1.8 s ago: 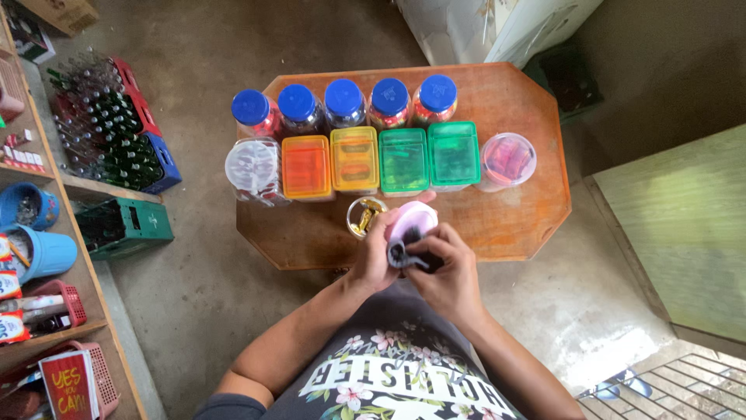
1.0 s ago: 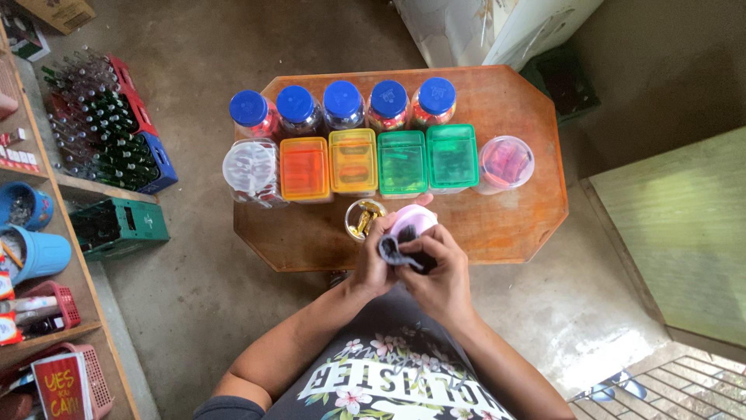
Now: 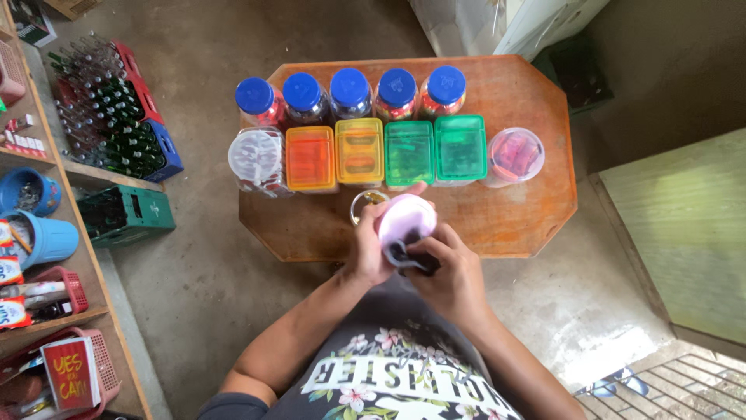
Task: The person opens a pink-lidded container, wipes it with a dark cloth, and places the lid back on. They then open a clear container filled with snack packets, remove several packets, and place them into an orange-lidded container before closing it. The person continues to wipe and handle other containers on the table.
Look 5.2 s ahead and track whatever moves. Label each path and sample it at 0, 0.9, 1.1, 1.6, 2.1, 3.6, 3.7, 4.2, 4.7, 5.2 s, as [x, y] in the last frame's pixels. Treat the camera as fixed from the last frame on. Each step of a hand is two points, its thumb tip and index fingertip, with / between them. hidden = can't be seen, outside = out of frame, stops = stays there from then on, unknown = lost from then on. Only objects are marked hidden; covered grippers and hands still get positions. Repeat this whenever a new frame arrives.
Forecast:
round pink lid: [407, 225] [408, 229] [408, 235] [406, 237] [424, 235] [404, 233] [407, 235] [400, 221] [411, 213] [409, 231]
dark gray cloth: [411, 254] [422, 256] [448, 229] [443, 219] [460, 212] [448, 236] [447, 229] [398, 251] [394, 237] [441, 201]
left hand: [381, 204]/[420, 192] [381, 205]/[420, 188] [386, 212]/[422, 195] [383, 212]/[418, 207] [405, 208]/[438, 199] [377, 212]/[416, 195] [383, 217]/[419, 202] [369, 201]/[411, 182] [364, 229]/[417, 196] [388, 211]/[421, 198]
right hand: [406, 267]/[410, 245] [412, 265]/[420, 248] [438, 237]/[446, 220] [436, 229]/[444, 214] [454, 225]/[459, 214] [438, 236]/[449, 222] [438, 236]/[446, 221] [393, 265]/[396, 243] [397, 246]/[399, 228] [437, 207]/[443, 191]

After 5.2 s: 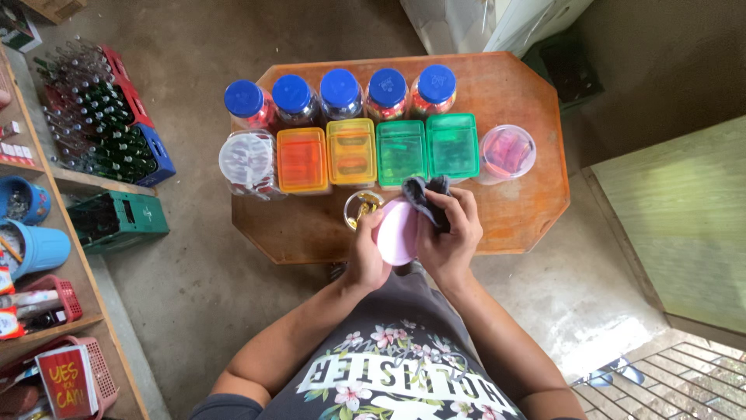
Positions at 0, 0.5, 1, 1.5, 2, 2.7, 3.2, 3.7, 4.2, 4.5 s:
round pink lid: [399, 232] [386, 216] [398, 217] [403, 242] [412, 243] [414, 235] [406, 231] [401, 210] [414, 221] [415, 213]
dark gray cloth: [428, 201] [428, 245] [442, 254] [434, 231] [442, 240] [437, 232] [429, 219] [393, 239] [401, 253] [406, 246]
left hand: [377, 212]/[409, 198] [362, 202]/[387, 177] [379, 196]/[399, 188] [394, 207]/[408, 203] [407, 211]/[418, 203] [401, 226]/[429, 208] [392, 208]/[420, 197] [379, 193]/[411, 189] [402, 212]/[424, 202] [390, 201]/[420, 194]
right hand: [424, 207]/[429, 191] [427, 243]/[429, 237] [443, 260]/[448, 252] [434, 238]/[437, 230] [441, 229]/[443, 225] [438, 238]/[440, 225] [432, 227]/[430, 208] [401, 257]/[388, 233] [407, 264]/[399, 243] [409, 240]/[407, 229]

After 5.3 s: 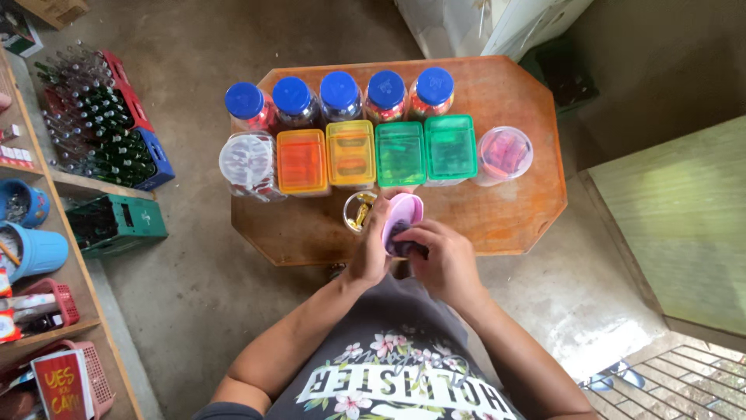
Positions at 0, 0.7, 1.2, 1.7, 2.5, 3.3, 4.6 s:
round pink lid: [402, 222] [397, 224] [402, 219] [392, 217] [392, 236] [395, 220] [402, 221]
dark gray cloth: [403, 240] [412, 225] [394, 245] [390, 248] [402, 224] [400, 251] [404, 255]
right hand: [411, 251]/[401, 238] [420, 232]/[410, 219] [400, 252]/[386, 237] [391, 253]/[383, 239] [409, 233]/[402, 213] [402, 256]/[393, 238] [397, 255]/[387, 246]

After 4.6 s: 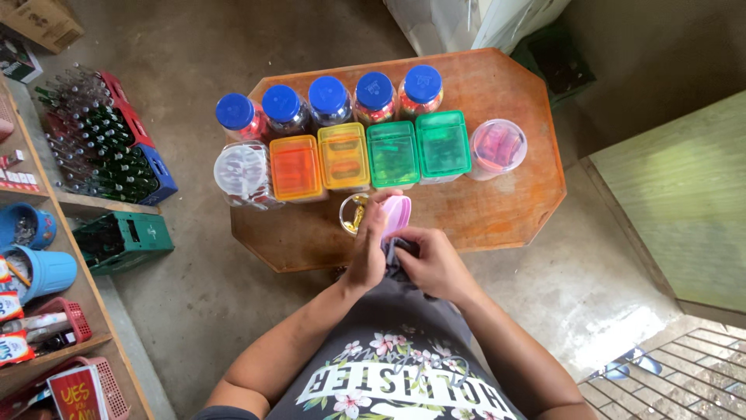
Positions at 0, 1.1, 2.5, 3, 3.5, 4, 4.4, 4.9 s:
round pink lid: [394, 219] [405, 217] [411, 219] [395, 254] [402, 257] [400, 248] [402, 259] [395, 254]
dark gray cloth: [399, 253] [424, 222] [448, 193] [421, 228] [421, 224] [456, 229] [435, 236] [430, 248]
left hand: [378, 210]/[398, 195] [403, 203]/[408, 199] [421, 231]/[426, 196] [411, 254]/[412, 249] [417, 260]/[420, 255] [407, 259]/[416, 245] [410, 264]/[421, 251] [405, 262]/[415, 246]
right hand: [392, 253]/[381, 245] [431, 230]/[428, 208] [440, 211]/[431, 195] [419, 239]/[408, 227] [434, 218]/[426, 205] [468, 227]/[449, 209] [435, 227]/[429, 219] [430, 239]/[431, 231]

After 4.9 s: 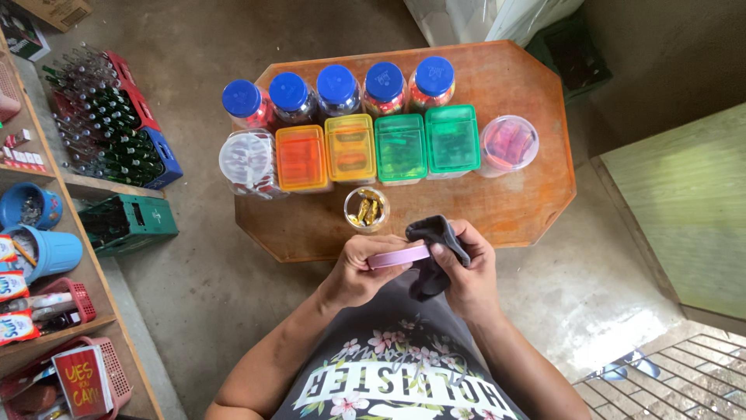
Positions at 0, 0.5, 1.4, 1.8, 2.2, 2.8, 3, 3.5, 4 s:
dark gray cloth: [435, 251] [428, 242] [428, 251] [429, 240] [425, 239] [438, 250] [433, 247] [433, 240] [440, 246]
left hand: [409, 264]/[420, 248] [405, 265]/[413, 249] [405, 254]/[416, 251] [406, 251]/[412, 248] [401, 247]/[402, 247] [399, 251]/[403, 250] [402, 258]/[407, 254] [395, 248]/[393, 252] [407, 252]/[415, 238]
right hand: [435, 241]/[436, 234] [431, 228]/[435, 231] [424, 244]/[426, 240] [426, 237]/[428, 230] [421, 235]/[423, 224] [436, 251]/[428, 230] [428, 241]/[429, 233] [435, 222]/[427, 220] [437, 241]/[434, 227]

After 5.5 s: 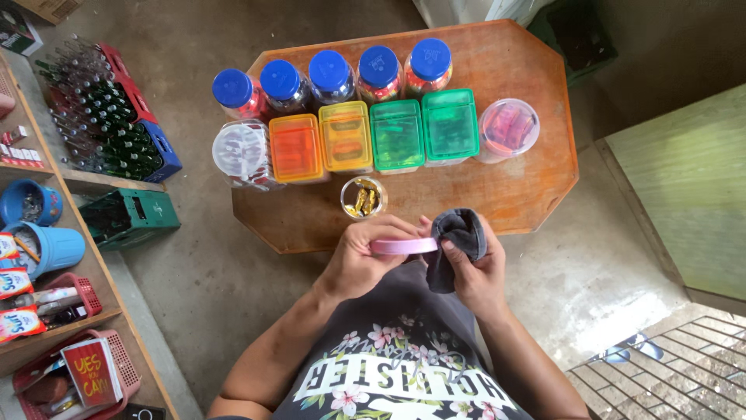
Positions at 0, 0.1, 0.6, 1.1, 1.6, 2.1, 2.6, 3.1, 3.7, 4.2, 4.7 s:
round pink lid: [403, 246] [402, 238] [400, 244] [400, 242] [403, 241] [399, 239] [397, 240] [342, 228] [362, 239] [352, 201] [350, 200]
dark gray cloth: [453, 243] [456, 244] [428, 240] [427, 229] [436, 232] [442, 229] [448, 209] [463, 213] [457, 201] stops
left hand: [412, 254]/[418, 244] [406, 249]/[415, 237] [400, 248]/[409, 242] [405, 240]/[411, 233] [410, 246]/[410, 245] [400, 246]/[395, 252] [391, 251]/[385, 253] [325, 230]/[337, 211] [355, 230]/[366, 221] [369, 226]/[333, 184] [369, 223]/[341, 183]
right hand: [448, 237]/[447, 220] [449, 242]/[449, 222] [417, 235]/[425, 228] [426, 218]/[430, 213] [438, 220]/[428, 208] [446, 206]/[428, 197] [453, 185]/[445, 177] [481, 184]/[477, 186] [360, 271]/[353, 216] [352, 225]/[343, 180] [349, 225]/[332, 185]

